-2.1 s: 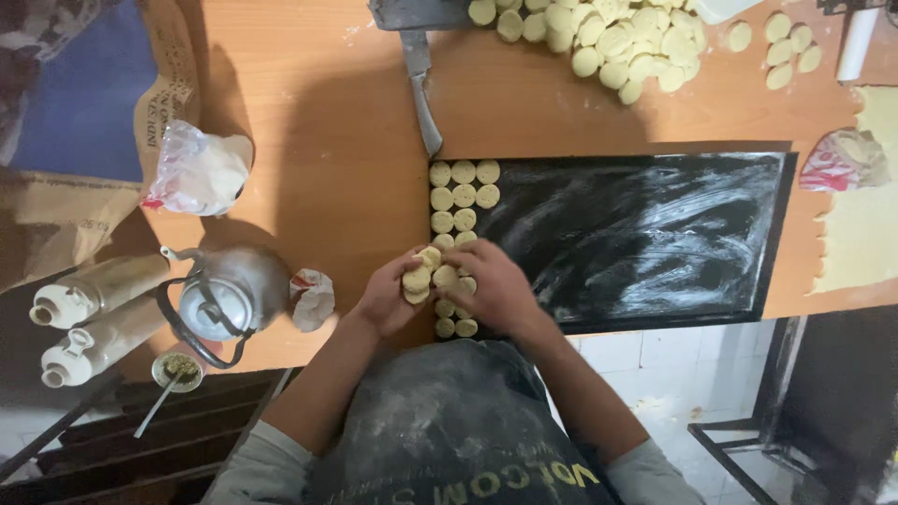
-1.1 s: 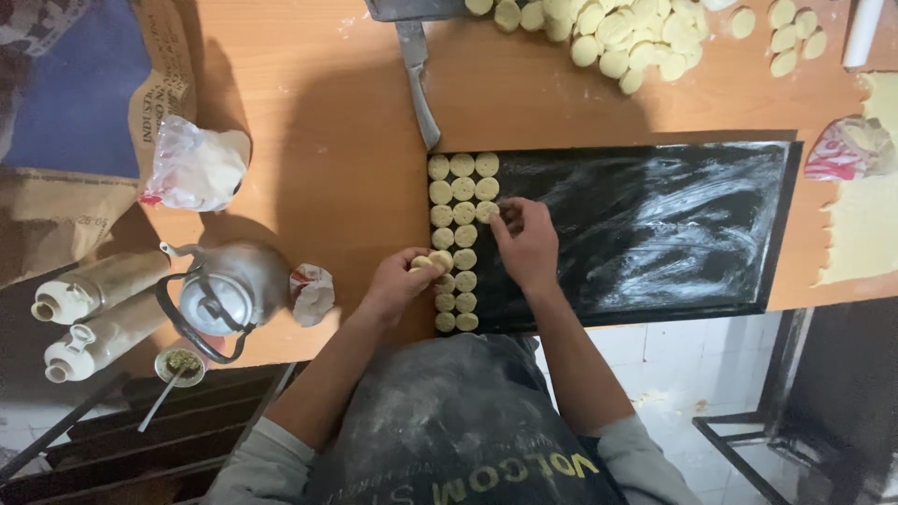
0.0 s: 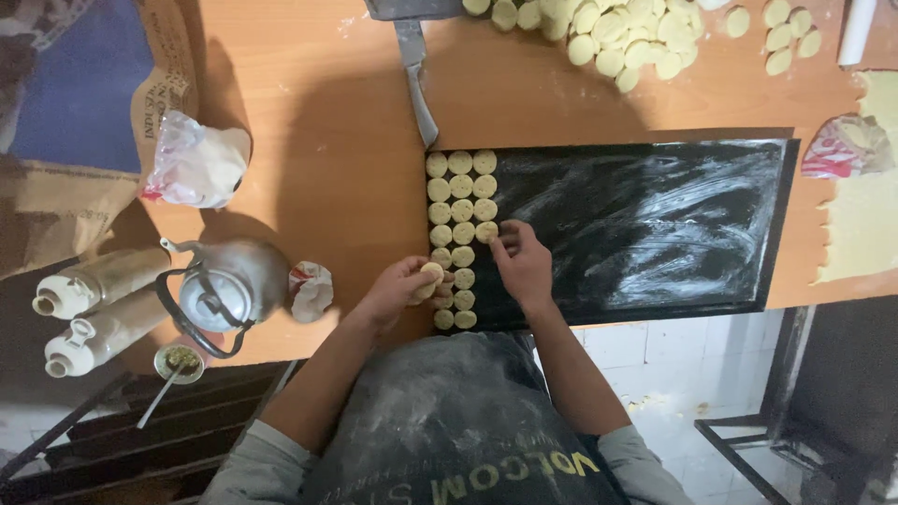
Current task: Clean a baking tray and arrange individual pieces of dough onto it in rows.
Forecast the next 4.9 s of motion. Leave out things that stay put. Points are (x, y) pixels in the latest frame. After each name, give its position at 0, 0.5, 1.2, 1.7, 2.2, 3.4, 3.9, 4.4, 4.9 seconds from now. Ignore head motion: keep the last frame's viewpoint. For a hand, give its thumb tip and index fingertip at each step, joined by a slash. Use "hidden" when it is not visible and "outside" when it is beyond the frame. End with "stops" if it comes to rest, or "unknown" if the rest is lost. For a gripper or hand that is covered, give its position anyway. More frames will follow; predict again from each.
small handful of dough discs: (428, 279) (440, 293) (443, 294) hidden hidden hidden hidden hidden hidden
round dough disc: hidden (452, 281) (485, 246) (476, 216) stops
round dough disc: hidden hidden (449, 295) (482, 276) (491, 259) (474, 223) stops
round dough disc: hidden hidden hidden (425, 283) (447, 301) (484, 276) (471, 233) stops
left hand: (434, 268)/(443, 270) (447, 289)/(458, 281) (449, 301)/(453, 282) (437, 285)/(440, 274) (442, 302)/(444, 279) (440, 287)/(443, 271) (530, 162)/(528, 145) outside (525, 25)/outside
right hand: (492, 239)/(505, 228) (462, 280)/(465, 261) (491, 259)/(502, 242) (480, 280)/(489, 267) (494, 261)/(509, 250) (488, 294)/(493, 271) (590, 151)/(619, 107) outside outside

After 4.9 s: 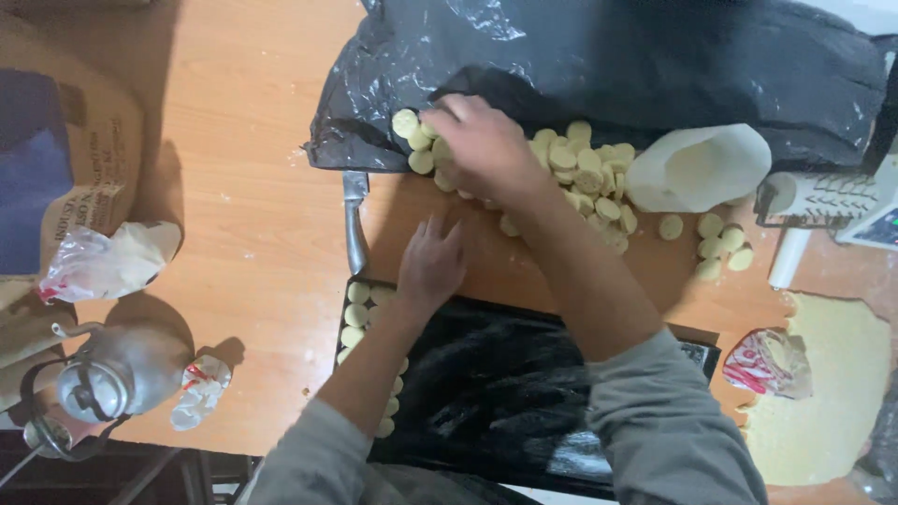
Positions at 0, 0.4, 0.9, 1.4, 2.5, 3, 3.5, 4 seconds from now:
large handful of dough discs: hidden hidden hidden hidden (442, 241) (453, 295) (433, 367) (431, 366)
left hand: (457, 246)/(467, 214) (408, 253)/(409, 231) (414, 248)/(408, 225) (440, 224)/(440, 210) (450, 255)/(452, 234) (449, 262)/(481, 262) (443, 334)/(468, 340) (441, 337)/(465, 338)
right hand: (446, 154)/(427, 113) (451, 173)/(415, 114) (440, 218)/(436, 185) (497, 247)/(504, 220) (476, 254)/(473, 233) (484, 144)/(502, 108) (489, 108)/(477, 93) (473, 221)/(456, 162)

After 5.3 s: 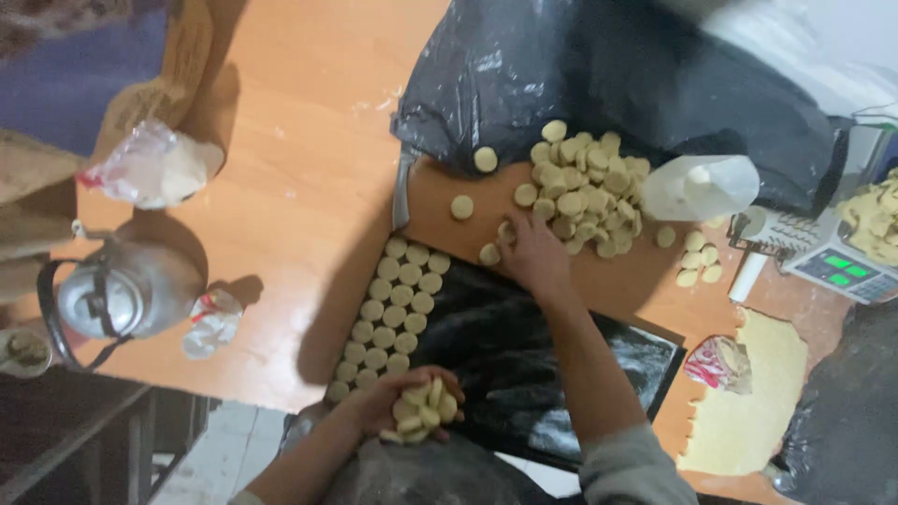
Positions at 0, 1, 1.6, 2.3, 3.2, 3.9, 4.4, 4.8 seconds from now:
large handful of dough discs: (422, 408) (397, 365) (390, 370) (389, 375) (389, 397) (376, 410) (373, 403) (363, 402)
small stack of dough discs: (504, 234) (487, 252) (475, 183) (467, 197) hidden hidden hidden hidden
round dough disc: (485, 160) (485, 160) (476, 176) hidden hidden hidden hidden hidden
left hand: (427, 377)/(453, 385) (399, 330)/(429, 333) (392, 334)/(420, 335) (385, 340)/(418, 340) (401, 353)/(433, 375) (399, 375)/(420, 397) (387, 371)/(410, 392) (373, 370)/(401, 384)
right hand: (497, 244)/(512, 223) (480, 247)/(495, 228) (466, 192)/(484, 166) (456, 205)/(464, 194) (417, 379)/(415, 356) (411, 413)/(419, 395) (417, 416)/(431, 403) (419, 418)/(436, 407)

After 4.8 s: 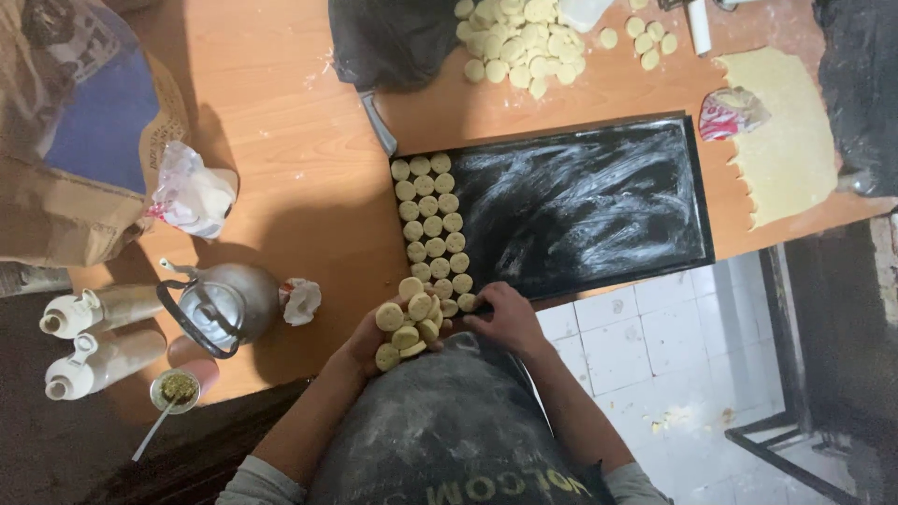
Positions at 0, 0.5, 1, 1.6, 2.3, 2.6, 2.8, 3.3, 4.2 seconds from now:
large handful of dough discs: (408, 324) (410, 334) (407, 331) (406, 330) (395, 338) (395, 342) (398, 339) (417, 330) (423, 324)
round dough disc: (467, 302) (464, 310) (450, 324) (450, 324) (450, 324) (450, 324) (450, 324) (450, 324) hidden
round dough disc: hidden hidden (437, 252) (445, 167) stops
round dough disc: hidden hidden hidden hidden (469, 220) (467, 193) (464, 189) (457, 177) (457, 177)
round dough disc: hidden hidden hidden hidden hidden hidden hidden (436, 277) (476, 174)
left hand: (403, 294)/(434, 296) (409, 299)/(440, 304) (404, 300)/(434, 305) (402, 299)/(430, 305) (390, 307)/(418, 313) (390, 310)/(418, 315) (396, 310)/(424, 315) (430, 293)/(446, 302) (432, 287)/(452, 295)
right hand: (469, 320)/(480, 305) (460, 303)/(470, 289) (453, 267)/(460, 256) (461, 200)/(469, 185) (465, 239)/(471, 225) (470, 220)/(478, 203) (473, 216)/(481, 200) (436, 289)/(438, 280) (466, 227)/(473, 207)

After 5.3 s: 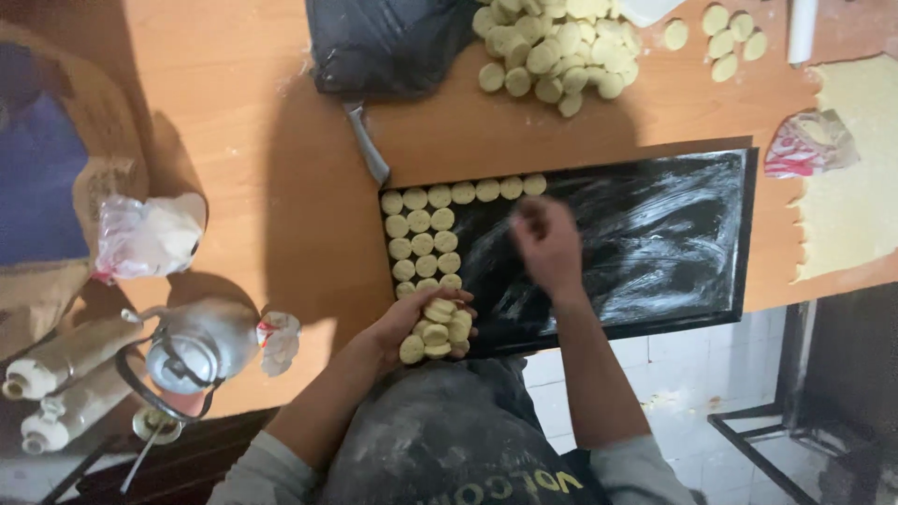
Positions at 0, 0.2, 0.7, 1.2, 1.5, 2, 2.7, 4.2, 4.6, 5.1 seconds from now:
round dough disc: hidden (440, 307) (476, 265) (468, 213) stops
round dough disc: hidden hidden hidden hidden (445, 295) (494, 215) stops
round dough disc: hidden hidden hidden hidden hidden hidden (468, 276) (511, 211) stops
round dough disc: hidden hidden hidden hidden hidden hidden hidden (460, 319) (463, 310) (473, 292)
left hand: (439, 283)/(469, 300) (430, 271)/(469, 297) (445, 307)/(467, 324) (441, 307)/(465, 328) (434, 290)/(464, 310) (436, 297)/(464, 310) (442, 294)/(467, 312) (433, 299)/(459, 299) (433, 291)/(463, 292) (427, 286)/(458, 299)
right hand: (512, 227)/(519, 211) (448, 310)/(445, 283) (471, 281)/(471, 258) (474, 232)/(485, 212) (458, 292)/(464, 263) (499, 223)/(512, 210) (464, 289)/(469, 270) (525, 233)/(543, 208) (524, 235)/(542, 212) (472, 295)/(483, 280)

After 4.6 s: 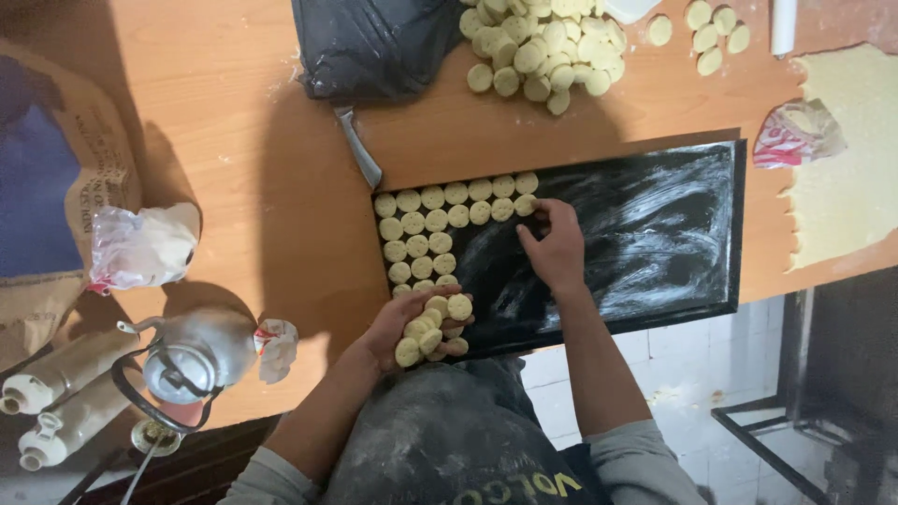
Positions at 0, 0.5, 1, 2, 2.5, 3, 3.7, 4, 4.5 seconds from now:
large handful of dough discs: (428, 328) (421, 326) (421, 336) (432, 351) (429, 323) (432, 335) (430, 333) (428, 337) (446, 331)
round dough disc: (459, 306) (469, 287) (475, 236) (461, 234) stops
round dough disc: hidden hidden hidden hidden (452, 305) (510, 224) (502, 226) stops
round dough disc: hidden hidden hidden hidden hidden hidden (447, 317) (520, 248) (526, 220)
left hand: (429, 287)/(460, 287) (423, 283)/(455, 294) (423, 290)/(463, 304) (443, 320)/(459, 335) (434, 299)/(459, 298) (445, 316)/(461, 323) (435, 284)/(463, 304) (448, 312)/(451, 326) (450, 324)/(463, 317)
right hand: (521, 227)/(538, 203) (469, 290)/(481, 274) (483, 243)/(495, 230) (489, 245)/(501, 224) (456, 317)/(460, 296) (516, 225)/(523, 215) (451, 317)/(451, 289) (516, 249)/(524, 239) (525, 233)/(541, 212)

